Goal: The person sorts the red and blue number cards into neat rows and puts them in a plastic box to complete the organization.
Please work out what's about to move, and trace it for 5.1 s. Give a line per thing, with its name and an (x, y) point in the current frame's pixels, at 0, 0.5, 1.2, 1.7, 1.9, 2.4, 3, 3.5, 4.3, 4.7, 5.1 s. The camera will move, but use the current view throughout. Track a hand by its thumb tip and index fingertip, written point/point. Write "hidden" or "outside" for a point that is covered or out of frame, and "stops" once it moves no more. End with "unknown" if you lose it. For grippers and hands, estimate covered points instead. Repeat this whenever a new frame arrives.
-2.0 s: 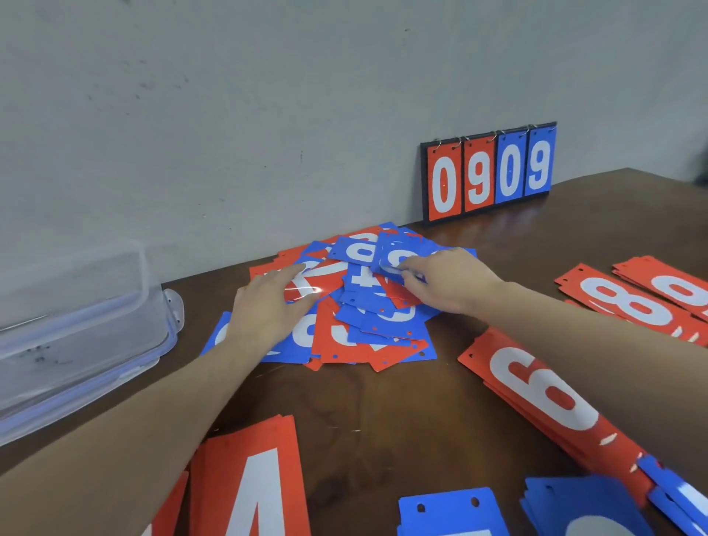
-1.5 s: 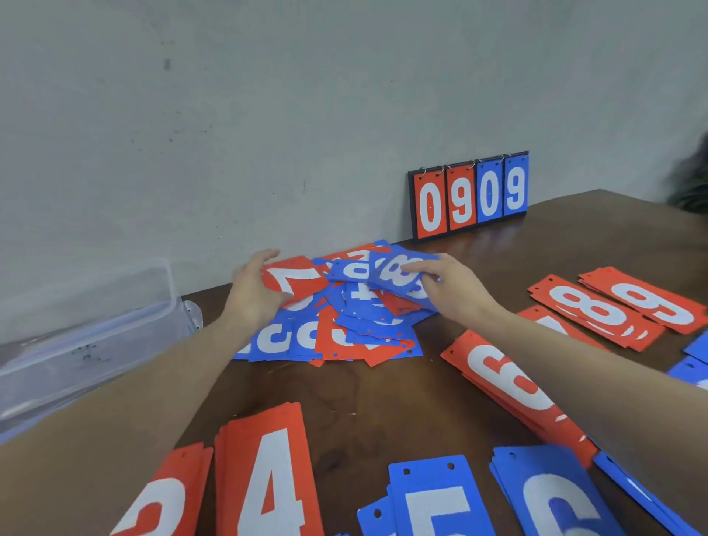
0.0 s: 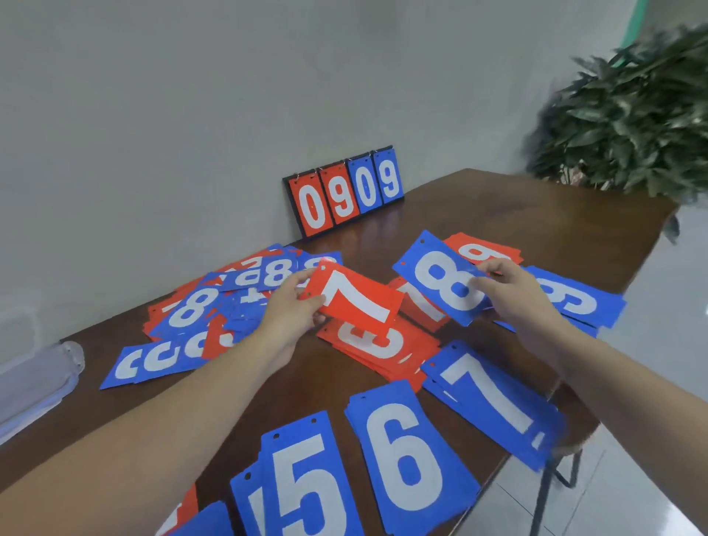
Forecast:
red 7 card: (354, 296) (414, 299) stops
blue 8 card: (445, 276) (478, 276) (507, 307) (540, 305) (518, 308) (530, 312) stops
blue 8 card: (190, 311) (190, 311) (190, 311) (190, 311) (190, 311) (190, 311) (190, 311) (185, 309) (190, 303) (185, 304) (161, 292)
blue 8 card: (277, 272) (277, 272) (277, 272) (277, 272) (277, 272) (277, 272) (277, 272) (272, 271) (269, 272) (264, 279) (264, 277)
left hand: (321, 295)/(319, 272) (387, 286)/(382, 264) (415, 345)/(424, 336) (482, 392)/(490, 373) (483, 378)/(487, 356) (357, 330)/(359, 313) (193, 333)/(187, 316) (179, 323)/(170, 312) (191, 302)/(171, 302) (197, 311)/(167, 315) (148, 287)/(139, 289)
right hand: (470, 281)/(472, 275) (508, 277)/(505, 261) (546, 310)/(536, 286) (597, 314)/(582, 292) (555, 315)/(551, 291) (461, 304)/(453, 287) (297, 297)/(289, 288) (267, 277)/(272, 266) (266, 289)/(270, 258) (273, 285)/(272, 246) (269, 279)/(272, 255)

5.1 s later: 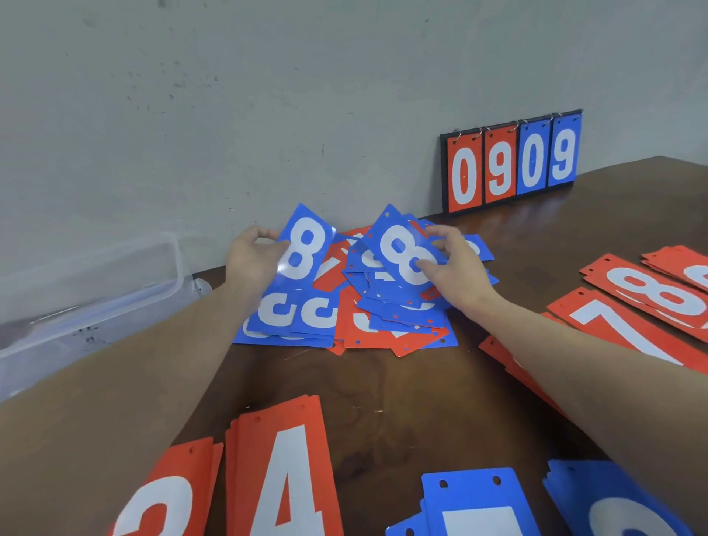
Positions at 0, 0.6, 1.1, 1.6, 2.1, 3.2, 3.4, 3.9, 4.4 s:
blue 8 card: (301, 249) (301, 243) (273, 307) (330, 317) (420, 318) hidden hidden hidden hidden
blue 8 card: (404, 253) (387, 242) (358, 311) (378, 322) (471, 314) outside stops
blue 9 card: (367, 257) (367, 257) (367, 257) (367, 257) (367, 257) (367, 257) (367, 257) (367, 257) (398, 262)
left hand: (289, 240)/(280, 241) (271, 258)/(278, 235) (286, 269)/(293, 255) (353, 269)/(344, 256) (430, 281)/(425, 246) (561, 289)/(570, 275) (484, 284)/(496, 269) (370, 287)/(356, 262) (380, 275)/(385, 245)
right hand: (418, 259)/(426, 230) (415, 259)/(419, 249) (395, 290)/(403, 281) (412, 325)/(404, 281) (474, 287)/(469, 288) outside (662, 314)/(660, 288) (462, 276)/(457, 261) (440, 290)/(453, 242)

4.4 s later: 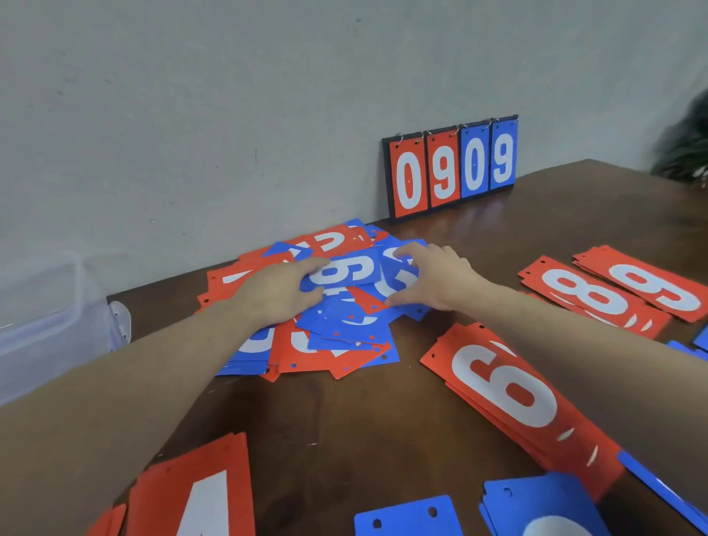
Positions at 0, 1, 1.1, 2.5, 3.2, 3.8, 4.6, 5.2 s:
blue 9 card: (343, 271) (336, 268) (325, 271) outside outside (330, 339) (638, 310) (706, 331)
blue 2 card: (396, 276) (438, 271) (442, 276) outside outside hidden hidden hidden
left hand: (322, 286)/(327, 255) (314, 280)/(328, 267) (299, 292)/(316, 272) unknown
right hand: (383, 300)/(396, 249) (450, 286)/(455, 278) (466, 272)/(466, 268) outside outside (422, 484)/(417, 450) outside (682, 330)/(666, 312)

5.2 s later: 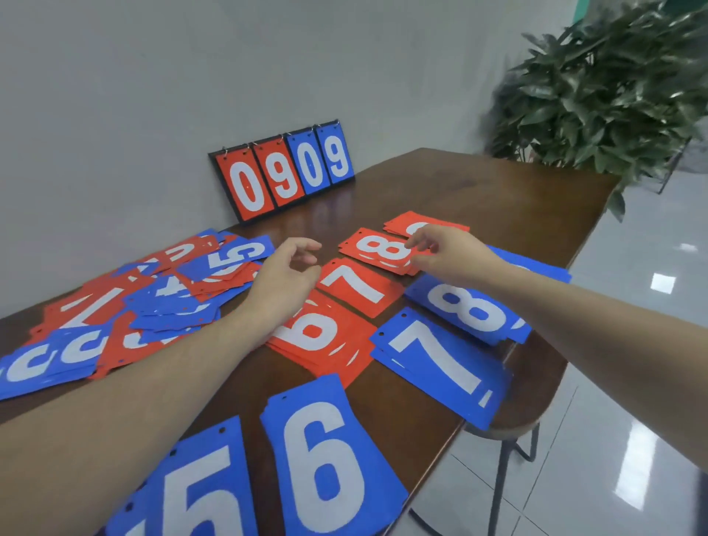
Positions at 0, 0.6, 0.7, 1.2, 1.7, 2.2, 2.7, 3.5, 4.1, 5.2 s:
blue 5 card: (232, 256) (232, 256) (232, 256) (215, 266) (217, 267) (199, 263) (197, 277) (201, 313) (164, 326) (257, 340)
blue 3 card: (83, 345) (83, 345) (83, 345) (83, 345) (61, 352) (73, 350) (68, 352) (79, 348) outside (97, 377)
blue 3 card: (31, 362) (31, 362) (31, 362) (31, 362) outside (39, 402) (35, 399) outside stops
left hand: (315, 263)/(320, 244) (101, 322)/(94, 299) (94, 332)/(81, 306) (62, 368)/(67, 335) (41, 372)/(53, 343) (35, 373)/(47, 344) (61, 387)/(61, 353) (85, 359)/(89, 334) outside (72, 420)/outside
right hand: (412, 257)/(405, 247) (209, 278)/(206, 270) (204, 275)/(204, 264) (188, 272)/(207, 279) (186, 280)/(209, 246) (164, 278)/(179, 244) (154, 242)/(180, 258) (158, 270)/(175, 279) (130, 292)/(140, 287) (211, 321)/(212, 287)

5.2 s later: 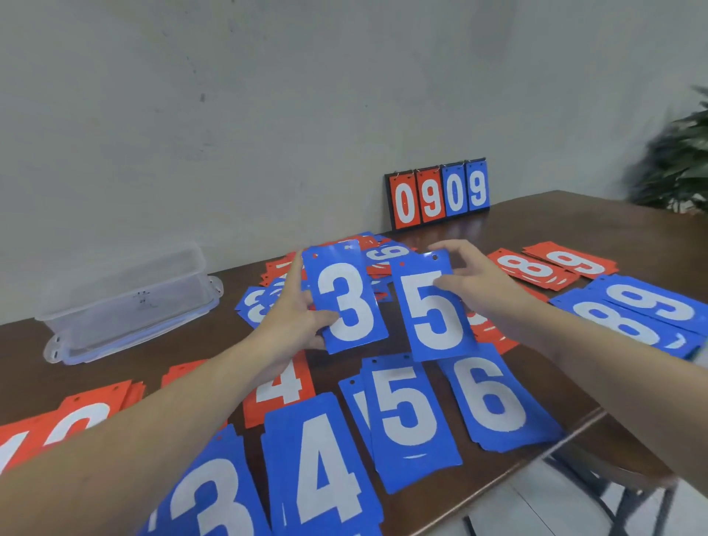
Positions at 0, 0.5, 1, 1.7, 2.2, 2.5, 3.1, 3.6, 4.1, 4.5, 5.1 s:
blue 5 card: (433, 306) (398, 322) (321, 364) (410, 382) (414, 417) stops
blue 3 card: (345, 298) (279, 328) (217, 461) (213, 505) stops
blue 3 card: (259, 311) (259, 311) (259, 311) (259, 311) (259, 311) (259, 311) (277, 306) (263, 297) (264, 284) (276, 278) (286, 292)
blue 6 card: (387, 253) (387, 253) (387, 253) (387, 253) (387, 253) (387, 253) (379, 248) (373, 257) (366, 248) (361, 249) (349, 286)
left hand: (341, 315)/(308, 251) (272, 354)/(247, 287) (174, 465)/(155, 423) (284, 409)/(277, 369) (288, 340)/(287, 327) (279, 314)/(273, 301) (291, 311)/(278, 286) (271, 293)/(261, 288) (270, 276)/(261, 274) (278, 270)/(275, 263) (284, 287)/(274, 247)
right hand: (429, 275)/(432, 254) (394, 296)/(397, 272) (310, 342)/(303, 317) (404, 361)/(402, 337) (386, 329)/(384, 316) (375, 298)/(374, 293) (371, 263)/(368, 261) (362, 260)/(384, 247) (362, 260)/(361, 232) (351, 220)/(364, 238) (344, 250)/(349, 253)

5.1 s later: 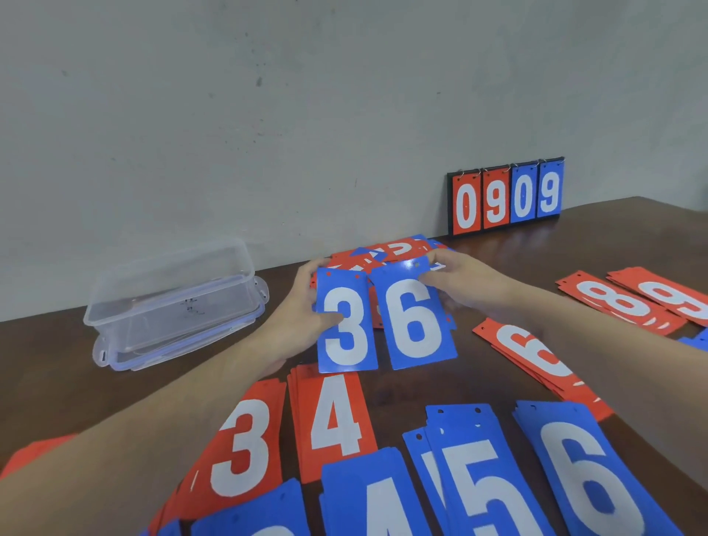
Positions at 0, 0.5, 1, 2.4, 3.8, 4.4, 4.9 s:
blue 3 card: (346, 320) (394, 356) (339, 445) outside hidden hidden hidden
blue 6 card: (413, 313) (477, 326) (466, 362) (568, 445) (583, 465) stops
blue 3 card: (343, 309) (343, 309) (343, 309) (343, 309) (341, 306) (336, 308) (322, 304)
blue 9 card: hidden (438, 265) (438, 265) (438, 265) (427, 266) (417, 278) (421, 267)
left hand: (344, 313)/(333, 264) (376, 324)/(359, 308) (319, 391)/(334, 362) (443, 446)/(456, 430) (351, 311)/(342, 289) (331, 303)/(323, 277) (299, 297)/(304, 290)
right hand: (413, 274)/(416, 276) (470, 299)/(468, 284) (471, 344)/(474, 329) (582, 427)/(568, 402) (433, 270)/(435, 258) (409, 286)/(422, 261) (411, 276)/(423, 251)

